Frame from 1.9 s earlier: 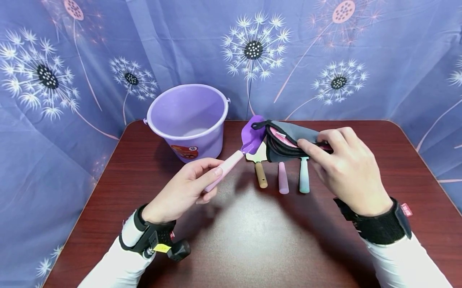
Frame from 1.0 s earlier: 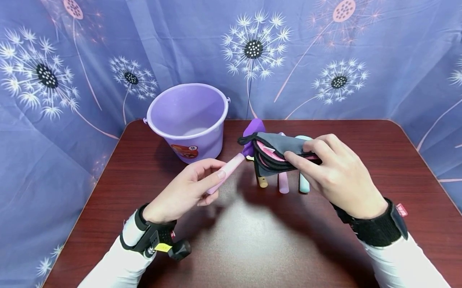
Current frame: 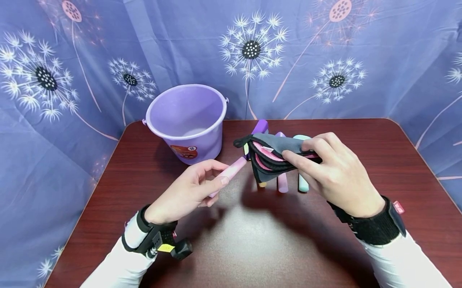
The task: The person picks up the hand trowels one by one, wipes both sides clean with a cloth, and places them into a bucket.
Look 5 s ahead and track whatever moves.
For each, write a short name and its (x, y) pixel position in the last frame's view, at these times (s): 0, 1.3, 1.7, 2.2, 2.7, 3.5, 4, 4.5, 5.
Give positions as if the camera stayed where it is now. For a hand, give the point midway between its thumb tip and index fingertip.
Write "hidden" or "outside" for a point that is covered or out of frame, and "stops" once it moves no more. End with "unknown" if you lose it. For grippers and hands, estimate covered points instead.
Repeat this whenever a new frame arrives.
purple trowel with pink handle: (243, 160) (227, 156) (198, 137) (173, 120) (175, 124) (171, 130) stops
folded gray and pink cloth: (274, 156) (291, 137) (296, 135) (297, 134) (296, 135) (298, 139) (299, 138) (303, 136) (305, 136)
left hand: (233, 178) (209, 169) (184, 148) (159, 121) (168, 118) (175, 128) (177, 107) (228, 136) (252, 163)
right hand: (296, 156) (317, 139) (323, 137) (324, 138) (324, 138) (322, 144) (323, 143) (325, 143) (327, 140)

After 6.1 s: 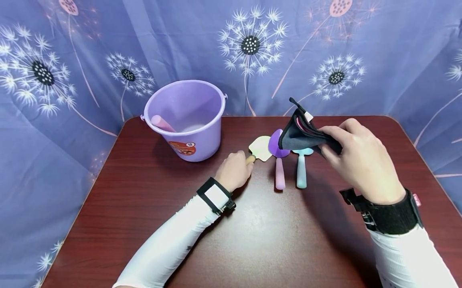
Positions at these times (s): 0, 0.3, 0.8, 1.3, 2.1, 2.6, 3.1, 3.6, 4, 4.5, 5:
green trowel with wooden handle: (256, 155) (250, 152) (245, 149) (244, 155) (243, 164) (241, 157) (240, 152) (243, 154) (244, 156) (242, 160) (243, 155)
folded gray and pink cloth: (302, 134) (300, 135) (293, 139) (278, 151) (266, 159) (276, 149) (279, 143) (272, 149) (267, 155) (264, 159) (271, 153)
left hand: (250, 163) (243, 158) (234, 158) (232, 164) (233, 170) (230, 166) (228, 161) (230, 164) stops
right hand: (324, 140) (322, 141) (318, 142) (303, 146) (284, 154) (296, 147) (301, 144) (292, 151) (285, 154) (284, 156) (292, 149)

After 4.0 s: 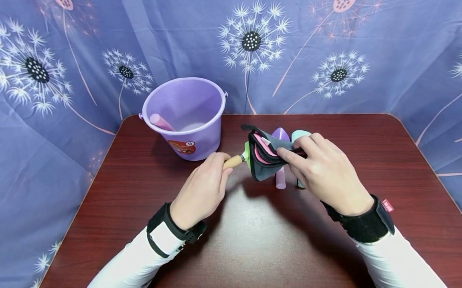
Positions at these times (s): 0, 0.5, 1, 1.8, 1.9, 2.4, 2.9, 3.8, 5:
green trowel with wooden handle: (245, 156) (244, 160) (244, 155) (242, 152) (242, 152) (243, 155) (244, 157) (244, 156) (242, 143)
folded gray and pink cloth: (269, 154) (266, 159) (273, 153) (287, 143) (287, 143) (278, 150) (268, 158) (266, 155) (271, 147)
left hand: (233, 165) (234, 167) (232, 165) (228, 162) (228, 163) (230, 164) (232, 166) (233, 166) (229, 157)
right hand: (287, 153) (286, 156) (295, 149) (308, 139) (308, 139) (298, 146) (288, 154) stops

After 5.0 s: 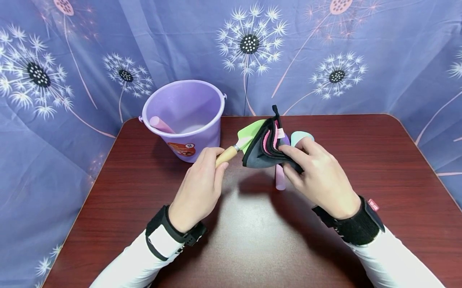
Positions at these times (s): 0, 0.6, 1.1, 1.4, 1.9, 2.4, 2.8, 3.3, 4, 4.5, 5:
green trowel with wooden handle: (241, 145) (241, 146) (242, 147) (242, 150) (244, 154) (244, 151) (243, 149) (243, 149) (243, 149) (243, 152) (244, 156)
folded gray and pink cloth: (269, 148) (262, 155) (261, 162) (264, 163) (271, 159) (278, 151) (276, 149) (270, 154) (263, 167) stops
left hand: (228, 158) (229, 158) (229, 160) (231, 162) (232, 165) (231, 164) (231, 162) (231, 161) (231, 161) (232, 164) (235, 169)
right hand: (287, 156) (280, 164) (280, 166) (282, 163) (288, 154) (296, 150) (296, 154) (288, 161) (280, 171) stops

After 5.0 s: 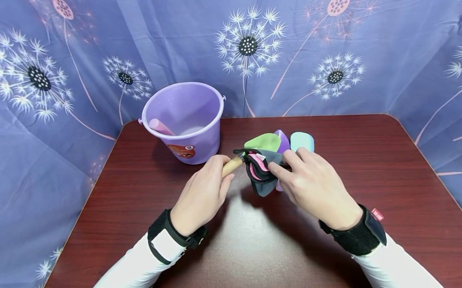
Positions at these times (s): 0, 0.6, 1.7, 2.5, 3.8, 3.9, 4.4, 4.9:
folded gray and pink cloth: (265, 170) (274, 159) (284, 137) (271, 146) (279, 137) (279, 136) (273, 141) (267, 151)
right hand: (279, 171) (291, 156) (306, 140) (293, 149) (302, 139) (303, 140) (294, 148) (287, 152)

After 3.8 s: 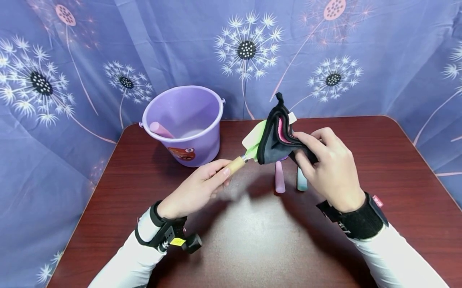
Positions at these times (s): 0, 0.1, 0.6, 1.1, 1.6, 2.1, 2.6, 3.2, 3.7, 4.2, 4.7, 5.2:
folded gray and pink cloth: (278, 138) (278, 137) (272, 143) (265, 153) (269, 157) (276, 152) (284, 146) (288, 142) (278, 146) (271, 153) (266, 159) (267, 162)
right hand: (300, 141) (301, 141) (292, 150) (285, 154) (285, 153) (298, 147) (304, 141) (307, 141) (298, 149) (289, 155) (284, 160) (283, 159)

